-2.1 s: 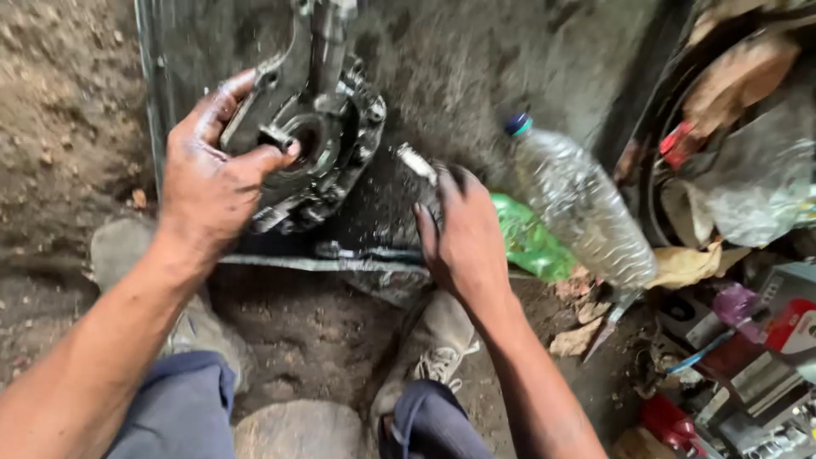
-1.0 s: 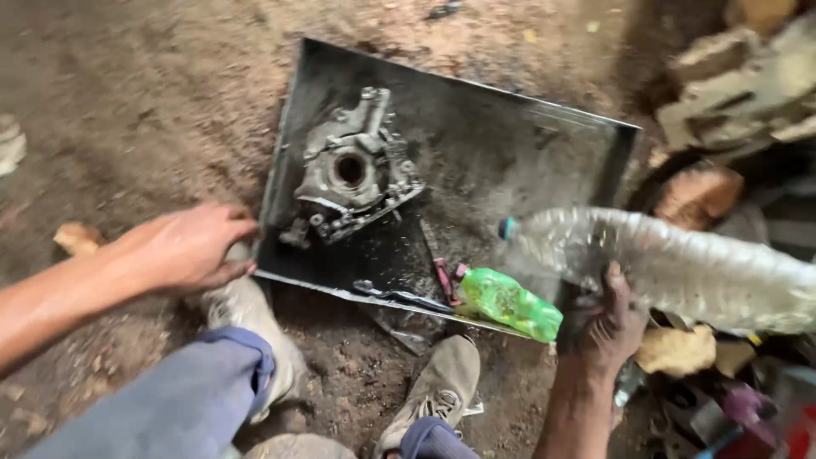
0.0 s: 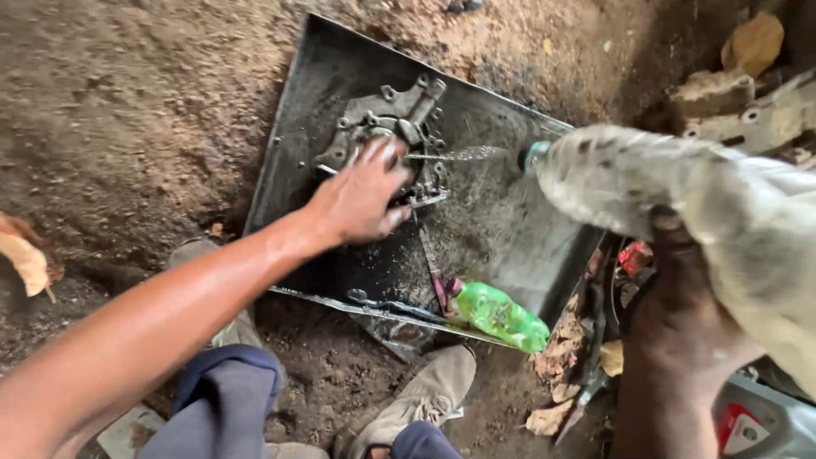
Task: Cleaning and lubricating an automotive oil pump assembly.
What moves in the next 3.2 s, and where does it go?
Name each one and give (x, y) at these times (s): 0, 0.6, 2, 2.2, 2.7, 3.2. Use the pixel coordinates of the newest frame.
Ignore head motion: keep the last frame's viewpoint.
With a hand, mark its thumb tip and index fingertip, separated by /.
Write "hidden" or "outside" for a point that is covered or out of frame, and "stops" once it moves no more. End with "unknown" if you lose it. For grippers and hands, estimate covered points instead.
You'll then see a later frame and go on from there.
metal oil pump housing: (386, 150) (388, 162) (382, 188) (385, 192) (372, 185) (374, 192)
clear plastic bottle with blue cap: (701, 223) (721, 237) (727, 226) (722, 238) (686, 245) (631, 277)
left hand: (403, 216)/(402, 175) (414, 229)/(412, 136) (421, 167)/(437, 111) (435, 147)/(440, 121) (391, 149)/(380, 98) (348, 190)/(360, 148)
right hand: (676, 229)/(708, 214) (744, 292)/(743, 281) (704, 385)/(713, 373) (695, 397)/(705, 385) (626, 414)/(637, 402) (563, 392)/(584, 368)

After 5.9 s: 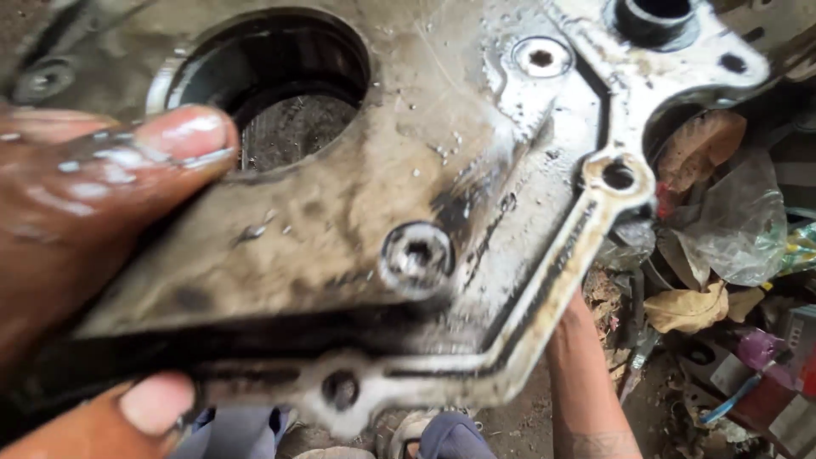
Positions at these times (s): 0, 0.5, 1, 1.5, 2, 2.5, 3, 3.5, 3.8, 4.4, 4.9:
metal oil pump housing: hidden hidden hidden (309, 143) (259, 139) (259, 139) (292, 150) (295, 151) (277, 145) (306, 146) (347, 162)
clear plastic bottle with blue cap: (625, 240) (616, 277) (439, 269) stops
green plastic bottle with red cap: hidden hidden (491, 282) (461, 321) (456, 315) (444, 246) (294, 283) (460, 156) (519, 185) (466, 233) (466, 233)
blue and black toothbrush: (380, 289) (380, 289) (380, 289) (380, 289) (380, 289) (380, 289) (380, 289) (380, 289) (380, 289) (380, 289) (348, 280)
right hand: (541, 225)/(518, 225) (558, 254)/(554, 235) (504, 306)/(532, 266) (457, 328)/(471, 270) (468, 299)/(470, 263) (430, 249)/(446, 225) (392, 243)/(421, 225) (528, 169)/(528, 144) (544, 197)/(535, 179) (417, 281)/(415, 261) (374, 299)/(371, 279)

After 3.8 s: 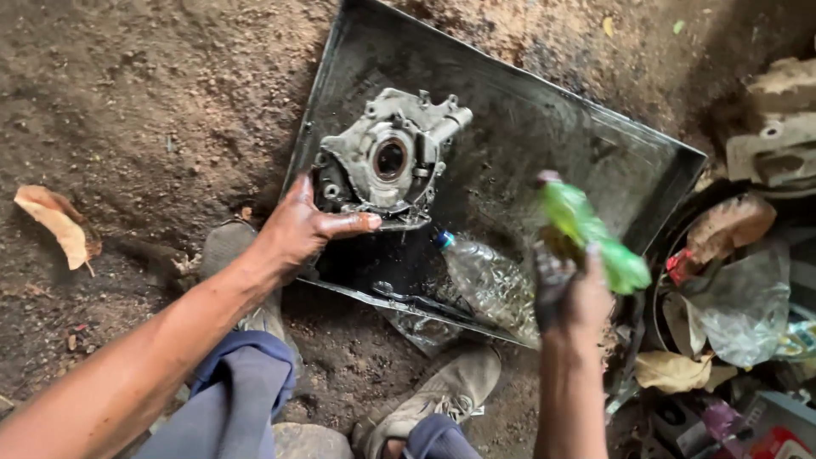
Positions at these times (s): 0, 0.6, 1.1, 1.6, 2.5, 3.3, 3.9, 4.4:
metal oil pump housing: (386, 158) (395, 159) (420, 178) (409, 177) (406, 180) (405, 180) (409, 177) (405, 185)
green plastic bottle with red cap: (590, 235) (545, 276) stops
blue and black toothbrush: (421, 302) (421, 302) (392, 288) (421, 270) (399, 241) (387, 198) (389, 219) (389, 227)
left hand: (373, 217)/(344, 157) (350, 185)/(330, 136) (394, 166)/(384, 116) (369, 237)/(371, 117) (372, 253)/(368, 128) (368, 242)/(370, 136) (371, 237)/(370, 144) (370, 247)/(367, 146)
right hand: (595, 245)/(585, 226) (458, 299)/(460, 281) (414, 310)/(414, 290) (434, 299)/(439, 279) (406, 274)/(401, 234) (390, 229)/(383, 197) (396, 244)/(389, 212) (400, 253)/(389, 227)

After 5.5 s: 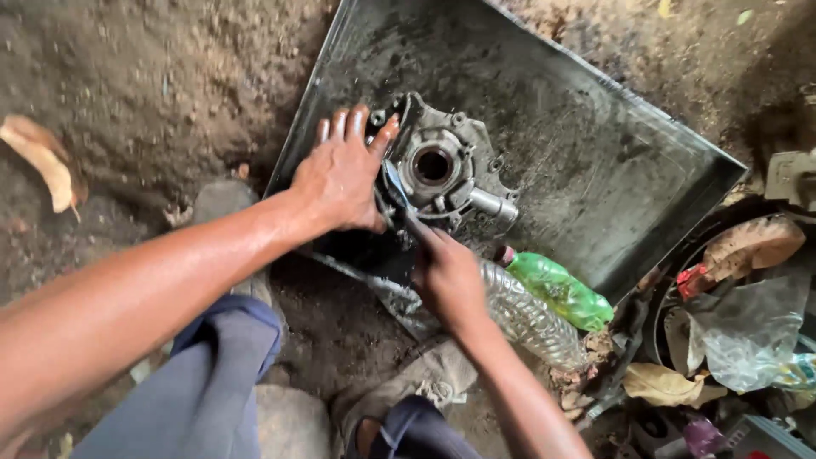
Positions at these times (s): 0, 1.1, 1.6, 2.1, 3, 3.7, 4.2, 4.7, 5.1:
blue and black toothbrush: (408, 210) (465, 243) (452, 235) (445, 243) (440, 225) (483, 170) (511, 168) (447, 155) (478, 147)
left hand: (378, 232)/(386, 120) (384, 236)/(387, 117) (384, 237)/(388, 120) (388, 233)/(382, 119) (396, 235)/(379, 121) (386, 239)/(388, 125) stops
right hand: (422, 252)/(412, 225) (475, 285)/(468, 254) (460, 284)/(458, 245) (439, 301)/(447, 243) (429, 267)/(442, 226) (493, 215)/(487, 179) (539, 189)/(522, 175) (517, 161)/(486, 154) (491, 184)/(470, 167)

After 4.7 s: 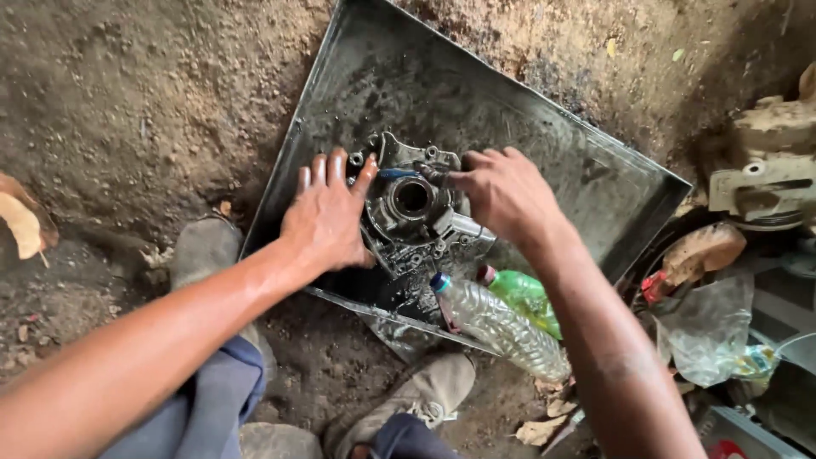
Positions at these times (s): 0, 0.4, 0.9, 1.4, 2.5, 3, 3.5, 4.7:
metal oil pump housing: (411, 199) (411, 192) (414, 187) (413, 193) (381, 176) (378, 169) stops
blue and black toothbrush: (427, 176) (457, 168) (398, 151) (407, 220) (434, 234) (431, 248) (436, 249) (468, 278)
left hand: (372, 258)/(368, 147) (373, 260)/(368, 147) (360, 240)/(370, 149) (368, 244)/(378, 138) (395, 246)/(450, 151) (395, 242)/(447, 143) (401, 242)/(448, 138) (372, 249)/(457, 173)
right hand: (494, 181)/(464, 174) (470, 204)/(450, 187) (400, 215)/(399, 175) (403, 259)/(414, 219) (426, 284)/(439, 248) (427, 280)/(429, 251) (433, 281)/(435, 249) (473, 320)/(474, 287)

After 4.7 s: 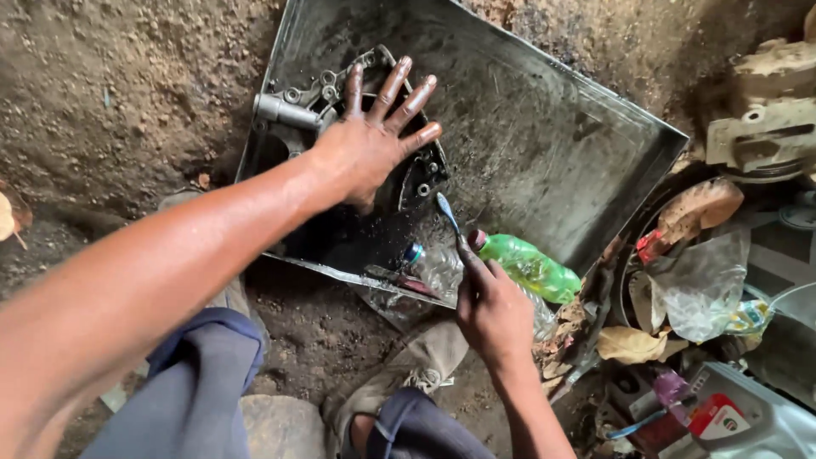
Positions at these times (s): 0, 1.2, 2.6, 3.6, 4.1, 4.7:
metal oil pump housing: (354, 128) (347, 128) (372, 126) (382, 123) (361, 130) (358, 132)
clear plastic bottle with blue cap: (459, 280) (459, 280) (511, 247) (660, 325) (618, 303) (618, 303)
green plastic bottle with red cap: (529, 266) (529, 266) (552, 210) (750, 350) (660, 322) (660, 322)
blue and black toothbrush: (459, 236) (433, 228) (580, 237) (733, 325) (457, 258) (439, 228)
left hand: (359, 215)/(439, 129) (348, 193)/(438, 145) (366, 200)/(452, 148) (370, 199)/(453, 139) (360, 200)/(444, 137) (347, 212)/(445, 146)
right hand: (466, 278)/(466, 245) (456, 268)/(445, 239) (506, 265)/(589, 235) (654, 336)/(721, 350) (471, 297)/(481, 267) (453, 261)/(454, 234)

